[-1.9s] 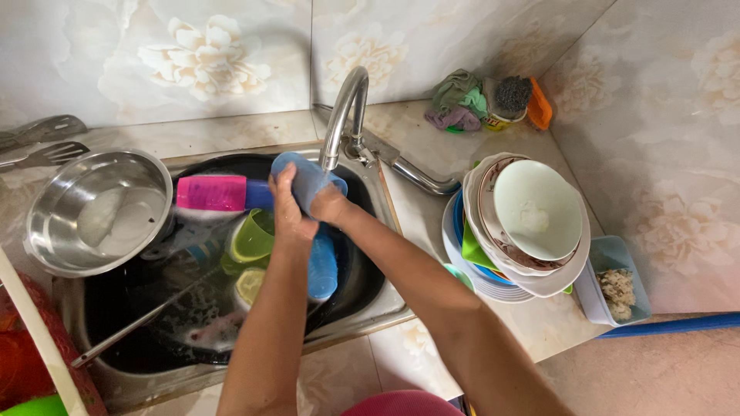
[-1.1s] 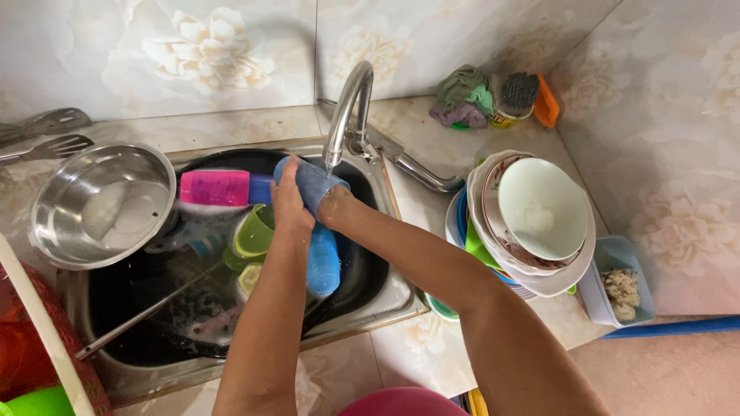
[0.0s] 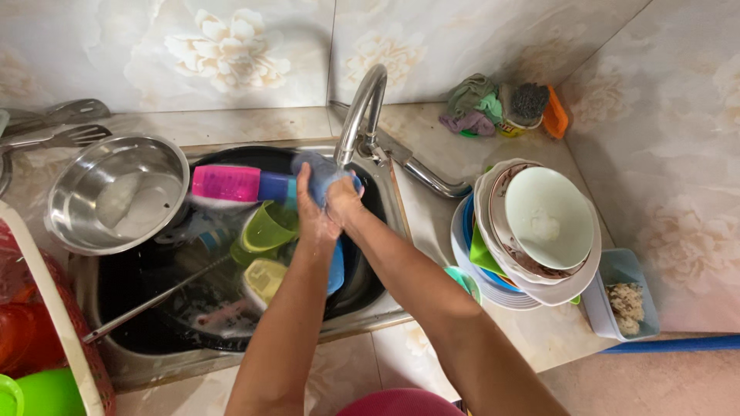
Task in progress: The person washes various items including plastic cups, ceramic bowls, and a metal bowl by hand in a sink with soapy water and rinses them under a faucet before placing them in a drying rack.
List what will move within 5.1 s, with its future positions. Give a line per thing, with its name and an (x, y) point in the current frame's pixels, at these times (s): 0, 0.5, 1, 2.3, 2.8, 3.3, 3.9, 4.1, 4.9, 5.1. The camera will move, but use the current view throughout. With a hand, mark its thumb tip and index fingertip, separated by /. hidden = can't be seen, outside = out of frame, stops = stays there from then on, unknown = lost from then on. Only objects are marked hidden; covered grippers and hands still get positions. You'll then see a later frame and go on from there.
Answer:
translucent blue plastic cup: (320, 176) (309, 181) (317, 168) (203, 226) outside outside outside outside hidden hidden
translucent yellow-green plastic cup: (264, 232) (264, 232) (264, 232) (264, 232) (264, 232) (264, 232) (264, 233) (256, 232) (337, 190) (320, 192)
left hand: (305, 164)/(329, 160) (289, 160)/(322, 166) (334, 169)/(293, 148) (242, 250)/(151, 211) outside outside (208, 259)/(188, 235) (213, 255)/(199, 237) (353, 191)/(323, 168) (301, 169)/(284, 167)
right hand: (312, 189)/(314, 181) (330, 196)/(319, 183) (373, 183)/(368, 179) (227, 270)/(208, 189) outside outside (260, 219)/(276, 204) (269, 216)/(268, 214) (364, 183)/(347, 184) (333, 195)/(331, 182)

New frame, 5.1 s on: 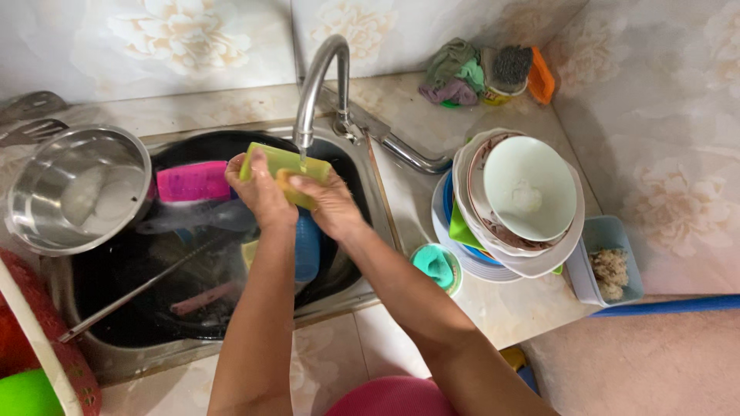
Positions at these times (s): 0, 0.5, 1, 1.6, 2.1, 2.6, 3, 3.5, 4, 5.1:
translucent yellow-green plastic cup: (286, 176) (273, 173) (268, 162) (290, 163) (288, 159) (295, 157) (287, 157) (284, 159) (258, 145) (288, 154)
left hand: (264, 152)/(245, 151) (265, 156)/(232, 171) (271, 151)/(239, 135) (269, 150)/(261, 137) (273, 143)/(282, 146) (273, 137)/(286, 138) (270, 137)/(277, 141) (261, 140)/(265, 136) (274, 135)/(220, 128) (278, 138)/(274, 139)
right hand: (299, 177)/(298, 164) (300, 181)/(290, 172) (312, 152)/(291, 156) (333, 150)/(311, 156) (302, 184)/(294, 165) (287, 174)/(282, 161) (292, 178)/(283, 157) (286, 173)/(285, 163) (289, 187)/(279, 174) (292, 176)/(287, 161)

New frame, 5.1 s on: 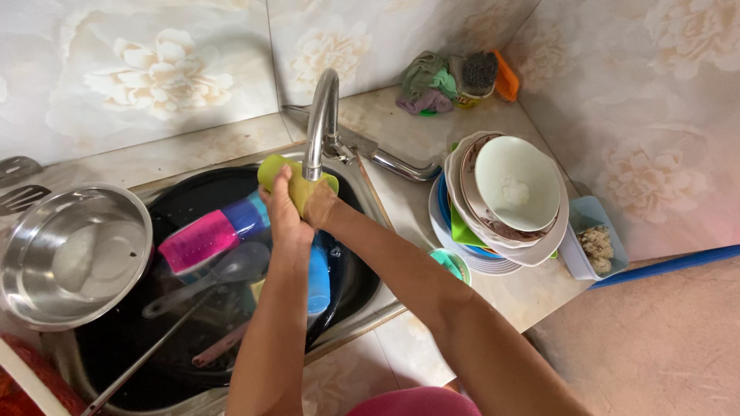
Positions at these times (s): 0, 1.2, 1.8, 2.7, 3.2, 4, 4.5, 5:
translucent yellow-green plastic cup: (296, 184) (300, 189) (293, 192) (283, 199) (283, 187) (292, 177) (287, 175) (291, 190)
left hand: (283, 169)/(276, 168) (279, 171)/(272, 169) (272, 179)/(286, 174) (264, 180)/(264, 169) (247, 168)/(271, 165) (271, 168)/(270, 159) (263, 166)/(253, 162) (259, 177)/(280, 169)
right hand: (295, 201)/(288, 187) (289, 205)/(284, 192) (292, 195)/(284, 192) (331, 190)/(310, 191) (293, 225)/(291, 225) (291, 179)/(284, 167) (302, 193)/(290, 182) (293, 205)/(289, 199)

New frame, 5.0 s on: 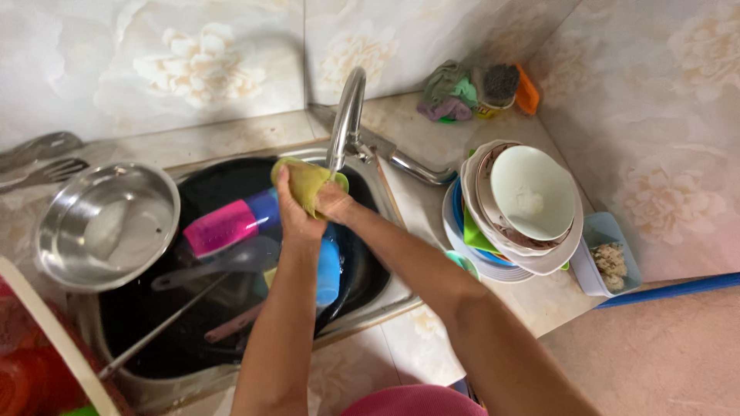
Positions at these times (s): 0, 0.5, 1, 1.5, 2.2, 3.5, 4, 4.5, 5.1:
translucent yellow-green plastic cup: (309, 185) (302, 188) (304, 193) (289, 191) (274, 214) outside outside outside hidden
pink plastic cup: (220, 228) (220, 228) (220, 228) (220, 228) (220, 228) (220, 228) (226, 226) (219, 226) (299, 197)
dark blue plastic cup: (262, 208) (262, 208) (262, 208) (262, 208) (262, 208) (262, 208) (262, 216) (262, 227) (263, 255)
left hand: (281, 168)/(301, 162) (272, 178)/(300, 169) (297, 179)/(275, 175) (258, 191)/(282, 183) (287, 242)/(233, 227) unknown
right hand: (309, 200)/(305, 194) (310, 211)/(306, 206) (331, 202)/(323, 200) (331, 239)/(323, 207) (314, 202)/(310, 204) (205, 267)/(192, 253) (250, 246)/(229, 203) (254, 250)/(237, 191) (334, 200)/(324, 190)

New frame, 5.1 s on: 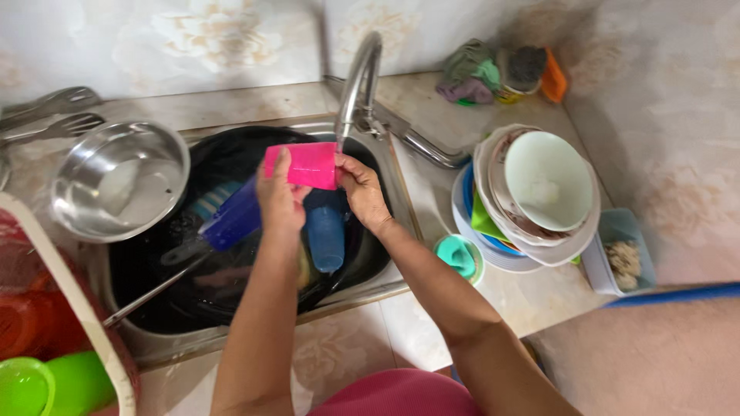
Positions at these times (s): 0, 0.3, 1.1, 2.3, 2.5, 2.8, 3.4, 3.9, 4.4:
pink plastic cup: (302, 165) (323, 173) (332, 157) (334, 160) (328, 161) (311, 147) (338, 158) (322, 146) (329, 154)
left hand: (278, 149)/(274, 147) (306, 151)/(301, 155) (320, 138)/(313, 123) (321, 138)/(317, 141) (321, 138)/(302, 143) (297, 130)/(295, 134) (315, 122)/(334, 123) (282, 121)/(309, 126) (300, 131)/(305, 131)
right hand: (336, 172)/(327, 161) (341, 188)/(327, 186) (356, 139)/(345, 142) (321, 166)/(315, 157) (317, 172)/(312, 164) (316, 176)/(311, 166) (365, 150)/(353, 147) (323, 169)/(325, 158) (343, 162)/(336, 162)

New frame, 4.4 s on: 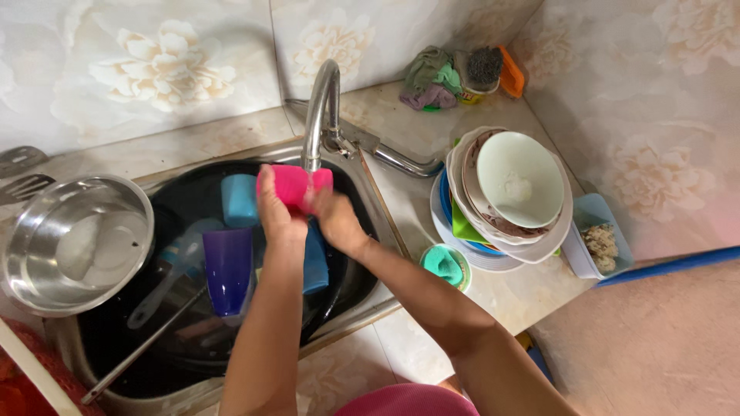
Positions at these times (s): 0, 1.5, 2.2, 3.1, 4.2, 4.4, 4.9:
left hand: (259, 168)/(266, 165) (284, 168)/(280, 167) (271, 170)/(289, 163) (289, 165)/(273, 168) (273, 168)/(290, 162) (276, 167)/(275, 164) (274, 175)/(284, 170)
right hand: (311, 193)/(303, 192) (293, 201)/(290, 197) (289, 195)/(288, 188) (292, 199)/(284, 187) (293, 200)/(292, 189) (295, 216)/(294, 205) (285, 203)/(284, 196)

